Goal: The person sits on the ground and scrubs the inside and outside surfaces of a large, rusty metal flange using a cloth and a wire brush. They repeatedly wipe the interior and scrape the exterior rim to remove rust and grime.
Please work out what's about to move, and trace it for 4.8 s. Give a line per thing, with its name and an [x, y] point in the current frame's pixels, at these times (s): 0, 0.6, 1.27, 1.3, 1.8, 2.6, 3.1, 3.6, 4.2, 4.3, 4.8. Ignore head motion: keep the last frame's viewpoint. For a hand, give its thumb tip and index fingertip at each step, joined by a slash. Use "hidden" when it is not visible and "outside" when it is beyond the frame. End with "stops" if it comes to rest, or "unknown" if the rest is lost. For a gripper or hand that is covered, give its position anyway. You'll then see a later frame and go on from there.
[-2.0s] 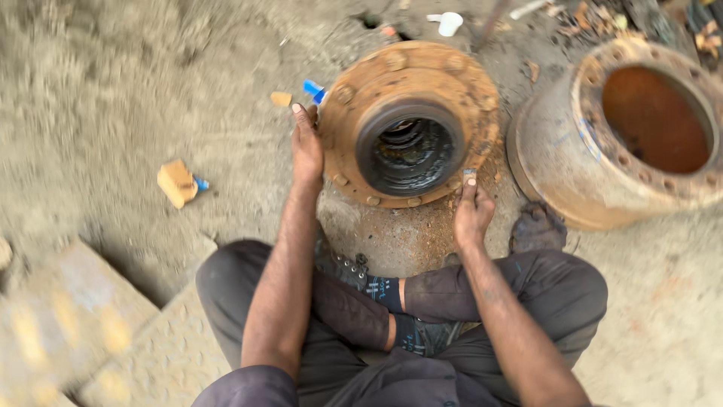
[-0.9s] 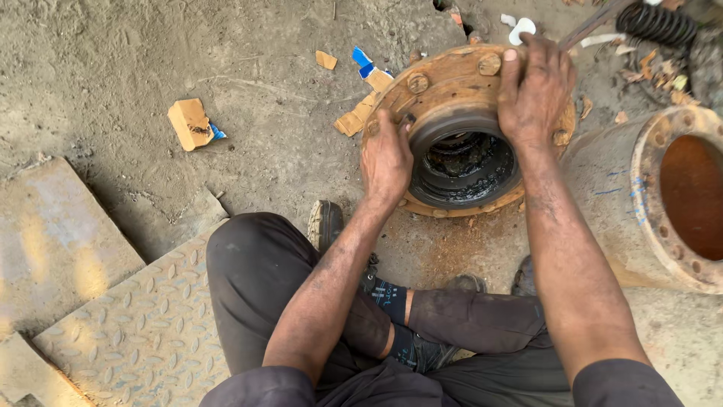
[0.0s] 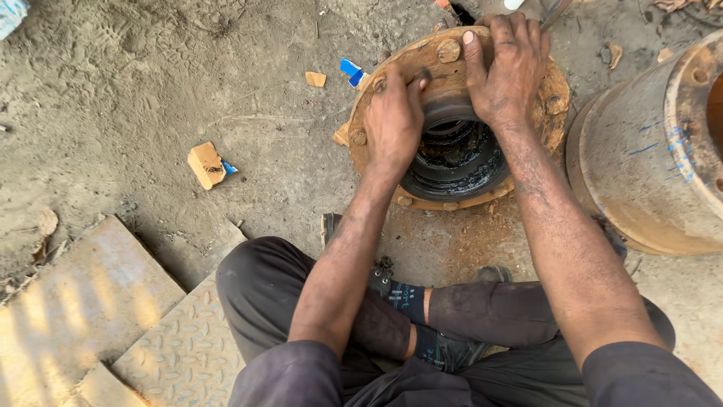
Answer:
small flat metal scraper: [421, 78] [416, 93] [393, 107] [394, 106] [400, 94] [420, 70] [421, 72] [406, 86] [398, 94] [403, 89] [391, 101]
left hand: [412, 85]/[400, 85] [406, 101]/[389, 98] [391, 106]/[377, 114] [394, 103]/[380, 111] [397, 92]/[381, 89] [411, 79]/[394, 81] [413, 81]/[396, 84] [399, 92]/[387, 95] [391, 99]/[381, 100] [391, 95]/[382, 100] [383, 106]/[373, 107]

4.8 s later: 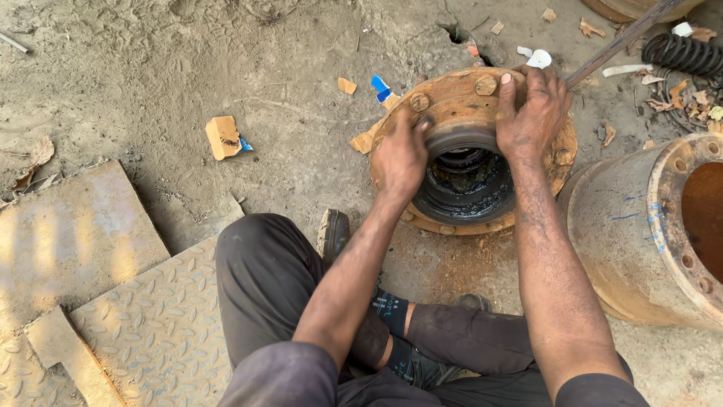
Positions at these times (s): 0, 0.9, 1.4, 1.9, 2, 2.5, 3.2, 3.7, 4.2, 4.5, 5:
small flat metal scraper: [425, 123] [408, 137] [413, 133] [449, 112] [449, 110] [450, 111] [408, 125] [397, 143] [398, 145] [392, 162] [393, 166]
left hand: [416, 126]/[407, 125] [403, 134]/[395, 134] [409, 133]/[398, 134] [445, 116]/[431, 114] [445, 117]/[432, 115] [440, 120]/[439, 114] [399, 133]/[390, 121] [390, 153]/[390, 156] [391, 157]/[394, 160] [387, 168]/[390, 172] [390, 172]/[394, 182]

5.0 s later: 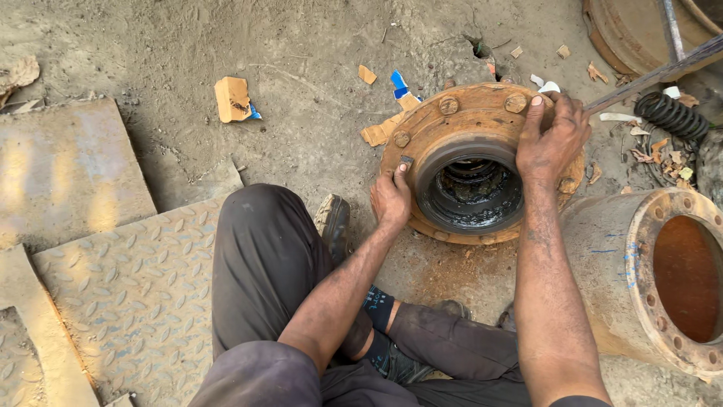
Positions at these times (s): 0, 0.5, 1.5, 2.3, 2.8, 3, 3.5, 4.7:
small flat metal scraper: [404, 164] [407, 166] [401, 171] [411, 143] [398, 180] [400, 173] [401, 167] [410, 167]
left hand: [400, 169]/[400, 180] [401, 174]/[400, 180] [393, 184]/[396, 185] [401, 162]/[399, 161] [394, 191]/[396, 187] [397, 188]/[395, 185] [398, 184]/[401, 187] [406, 177]/[407, 182]

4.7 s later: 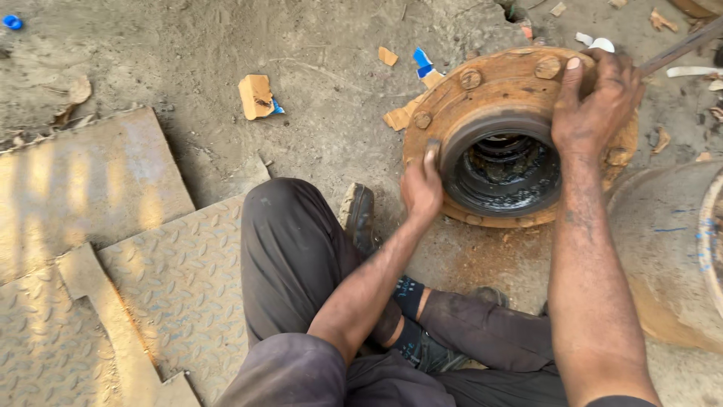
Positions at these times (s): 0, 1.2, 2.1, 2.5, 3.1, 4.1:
small flat metal scraper: [433, 148] [443, 125] [425, 163] [421, 180] [430, 186] [437, 197]
left hand: [429, 158]/[430, 164] [431, 135]/[428, 137] [418, 172]/[418, 173] [420, 186]/[420, 190] [428, 194]/[429, 198] [430, 204]/[431, 205]
right hand: [576, 70]/[585, 60] [568, 72]/[577, 61] [568, 68]/[579, 60] [569, 65]/[581, 58] [559, 73]/[564, 65] [551, 72]/[559, 66]

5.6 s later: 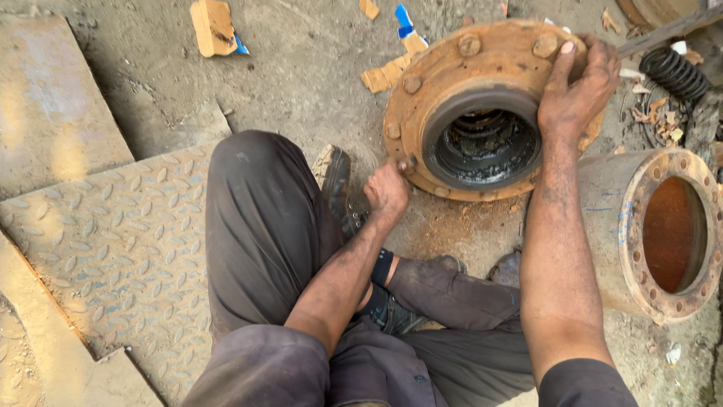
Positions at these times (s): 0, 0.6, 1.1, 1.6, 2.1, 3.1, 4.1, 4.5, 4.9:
small flat metal scraper: [407, 164] [417, 166] [417, 161] [415, 161] [418, 160] [422, 156] [413, 139] [421, 158] [419, 164]
left hand: [395, 171]/[397, 162] [413, 174]/[411, 177] [417, 166]/[423, 179] [413, 168]/[419, 177] [416, 167]/[425, 180] [422, 162]/[425, 185] [412, 151]/[412, 170] [420, 163]/[417, 181] [419, 167]/[417, 182]
right hand: [572, 53]/[578, 43] [602, 42]/[614, 24] [435, 189]/[434, 191] [425, 180]/[418, 177] [421, 179]/[412, 181] [428, 175]/[423, 181] [419, 161]/[413, 168] [419, 174]/[412, 177] [421, 175]/[413, 174]

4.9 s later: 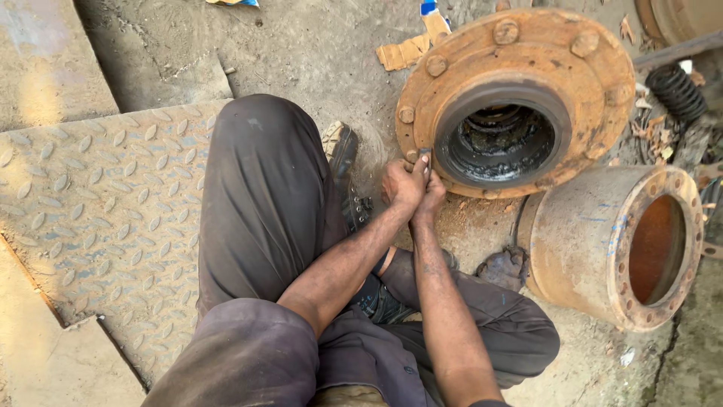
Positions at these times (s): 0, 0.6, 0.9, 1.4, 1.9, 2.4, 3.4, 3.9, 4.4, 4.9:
small flat metal scraper: [425, 157] [431, 148] [431, 127] [433, 137] [428, 132] [428, 115] [435, 104] [431, 144] [437, 155] [430, 152]
left hand: [424, 161]/[419, 176] [427, 149]/[421, 165] [428, 133]/[417, 151] [427, 137]/[421, 151] [421, 133]/[414, 147] [423, 117]/[415, 132] [428, 109]/[413, 122] [428, 142]/[417, 154] [433, 150]/[427, 166] [429, 150]/[423, 165]
right hand: [424, 169]/[416, 167] [425, 161]/[418, 158] [421, 151]/[413, 154] [432, 158]/[421, 149] [417, 146]/[409, 144] [414, 136]/[407, 135] [407, 129]/[402, 124] [416, 161]/[416, 159] [434, 167]/[424, 166] [432, 161]/[423, 164]

